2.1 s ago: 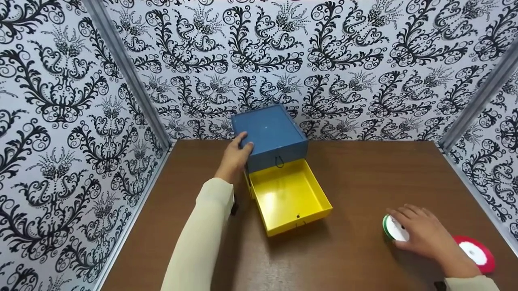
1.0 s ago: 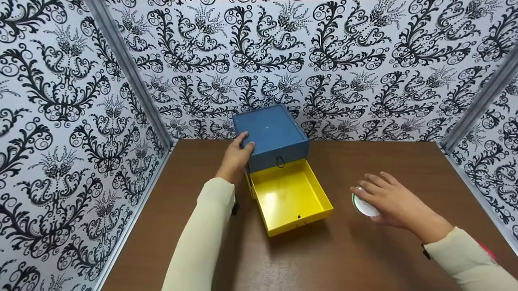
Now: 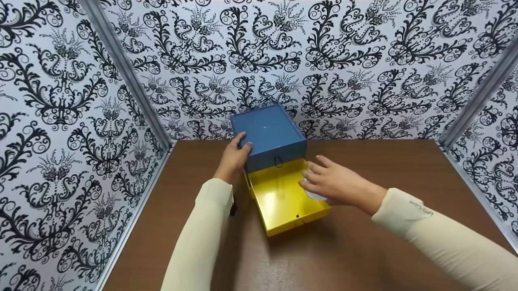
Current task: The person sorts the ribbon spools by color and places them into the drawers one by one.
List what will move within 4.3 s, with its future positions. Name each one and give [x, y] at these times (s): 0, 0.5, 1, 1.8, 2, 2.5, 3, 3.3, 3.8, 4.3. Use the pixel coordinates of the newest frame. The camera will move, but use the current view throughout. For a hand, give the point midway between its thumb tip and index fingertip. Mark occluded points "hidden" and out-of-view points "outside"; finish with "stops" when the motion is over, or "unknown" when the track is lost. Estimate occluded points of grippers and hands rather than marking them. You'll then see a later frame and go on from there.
green ribbon spool: [316, 192] [295, 193] [286, 194] [284, 194] [284, 194] [283, 193] [282, 188] stops
right hand: [313, 196] [294, 199] [284, 199] [283, 199] [283, 199] [284, 198] [302, 178] [333, 175] [345, 198] [335, 219]

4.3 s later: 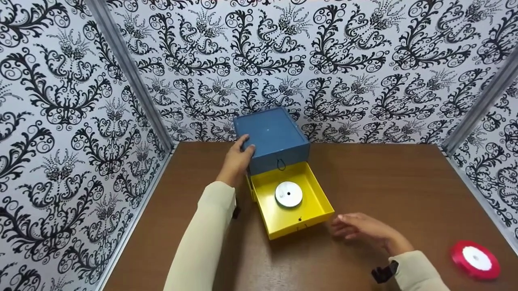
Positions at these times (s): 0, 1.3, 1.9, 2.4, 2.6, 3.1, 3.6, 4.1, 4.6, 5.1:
yellow drawer with loop handle: [291, 201] [291, 201] [291, 200] [289, 197] [288, 194] [285, 187] [282, 182] [281, 178] stops
right hand: [338, 223] [298, 236] [297, 238] [294, 228] [293, 223] [287, 209] [281, 202] [278, 192] [275, 187] [283, 194]

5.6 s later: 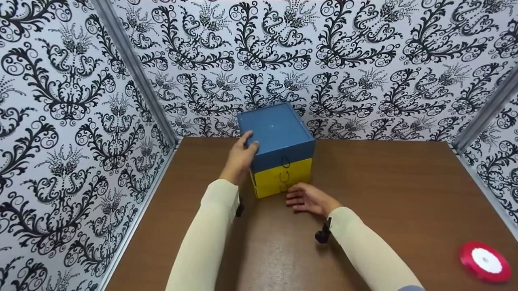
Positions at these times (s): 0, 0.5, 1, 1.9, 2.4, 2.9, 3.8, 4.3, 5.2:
yellow drawer with loop handle: [283, 185] [283, 185] [285, 184] [286, 194] [289, 200] [292, 205] [294, 212] stops
right hand: [293, 191] [281, 194] [281, 195] [285, 210] [292, 221] [299, 233] [305, 251] [332, 243] [468, 234]

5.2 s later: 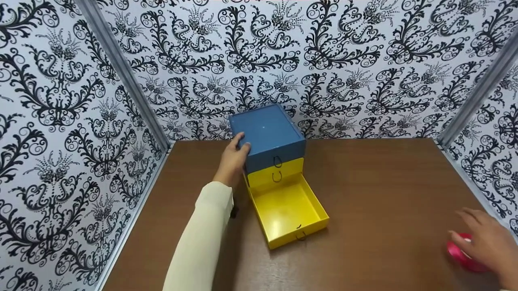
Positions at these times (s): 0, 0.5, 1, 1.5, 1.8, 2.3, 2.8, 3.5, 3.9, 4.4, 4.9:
red ribbon spool: [466, 251] [466, 249] [465, 248] [448, 239] [430, 229] [404, 217] [382, 212] [348, 200] [326, 198] [307, 198] [297, 201]
right hand: [454, 225] [457, 244] [459, 245] [442, 239] [425, 228] [399, 218] [377, 214] [344, 205] [324, 203] [307, 203] [294, 206]

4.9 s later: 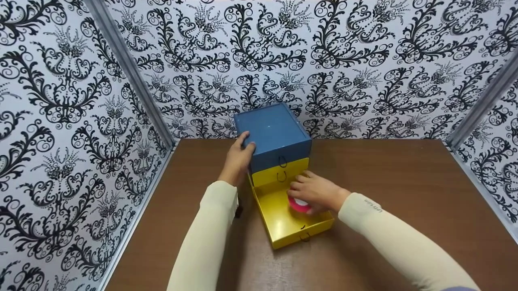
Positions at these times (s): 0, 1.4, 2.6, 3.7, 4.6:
red ribbon spool: [301, 202] [290, 207] [291, 201] stops
right hand: [298, 206] [287, 212] [314, 206] [334, 235] [308, 240]

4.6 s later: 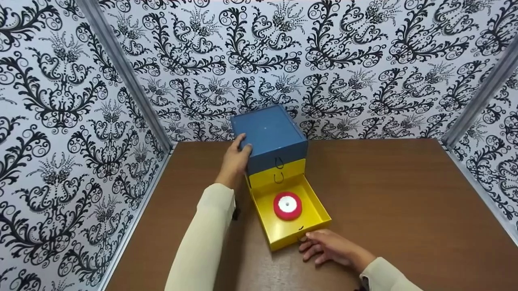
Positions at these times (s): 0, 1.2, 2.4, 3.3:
yellow drawer with loop handle: [290, 212] [288, 210] [285, 201] [279, 190]
right hand: [306, 241] [298, 243] [291, 223] [279, 199]

